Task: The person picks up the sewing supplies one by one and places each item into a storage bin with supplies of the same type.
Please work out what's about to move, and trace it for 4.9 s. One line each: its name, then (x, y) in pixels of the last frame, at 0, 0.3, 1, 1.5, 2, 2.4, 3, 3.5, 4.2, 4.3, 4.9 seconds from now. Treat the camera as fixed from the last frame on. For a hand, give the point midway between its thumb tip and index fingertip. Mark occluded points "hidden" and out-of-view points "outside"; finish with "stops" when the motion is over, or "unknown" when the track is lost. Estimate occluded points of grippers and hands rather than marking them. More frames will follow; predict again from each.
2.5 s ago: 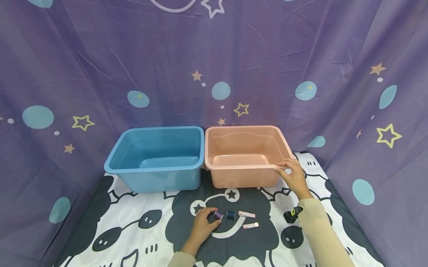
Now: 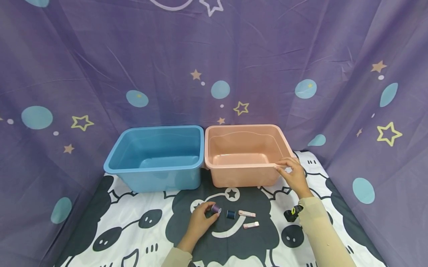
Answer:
purple thread spool: (216, 209) (216, 208) (217, 205) (218, 203) (219, 201) (220, 200) (220, 197) (221, 193) (223, 189) (223, 188) (225, 185)
left hand: (212, 209) (212, 207) (213, 205) (214, 203) (215, 201) (216, 200) (217, 197) (218, 194) (218, 189) (219, 189) (221, 185)

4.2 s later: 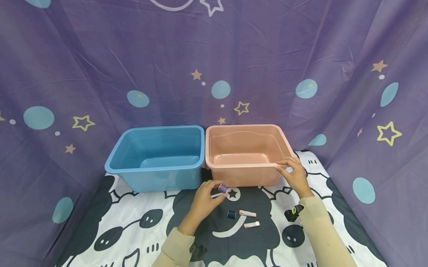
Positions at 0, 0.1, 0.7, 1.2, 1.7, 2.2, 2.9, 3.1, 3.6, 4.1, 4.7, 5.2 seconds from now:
purple thread spool: (223, 188) (223, 188) (226, 184) (226, 180) (225, 175) (223, 169) (220, 162) (219, 161) (218, 160) (219, 158) stops
left hand: (219, 189) (219, 188) (221, 185) (222, 180) (220, 175) (218, 169) (216, 161) (215, 161) (214, 160) (215, 159) (214, 156) (215, 155)

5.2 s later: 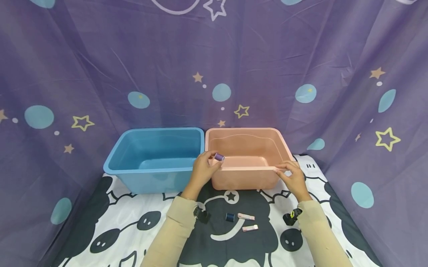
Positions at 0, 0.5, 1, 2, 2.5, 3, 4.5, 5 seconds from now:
left hand: (215, 157) (216, 157) (217, 155) (219, 153) (219, 153) (219, 153) (221, 177) (222, 188)

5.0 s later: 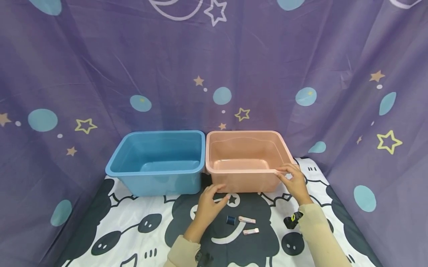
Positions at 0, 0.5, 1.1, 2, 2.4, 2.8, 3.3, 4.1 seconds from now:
left hand: (223, 191) (224, 200) (223, 206) (221, 212) (223, 213) (225, 216) stops

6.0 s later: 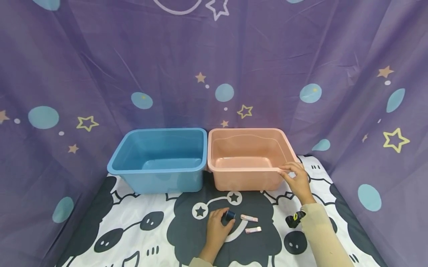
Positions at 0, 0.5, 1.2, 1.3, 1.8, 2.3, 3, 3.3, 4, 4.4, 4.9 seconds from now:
dark blue thread spool: (230, 215) (231, 210) (227, 202) (227, 201) (228, 195) (228, 190) (228, 187) (227, 185) (223, 177) (223, 171) (225, 167)
left hand: (227, 215) (227, 210) (223, 201) (223, 201) (224, 195) (224, 190) (223, 187) (222, 185) (219, 176) (219, 171) (220, 167)

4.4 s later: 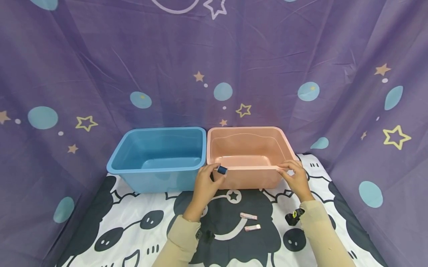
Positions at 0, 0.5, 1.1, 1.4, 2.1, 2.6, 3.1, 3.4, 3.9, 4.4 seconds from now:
dark blue thread spool: (222, 170) (224, 165) (223, 162) (222, 161) (223, 159) (224, 157) stops
left hand: (218, 170) (219, 165) (219, 161) (219, 160) (219, 158) (220, 157) stops

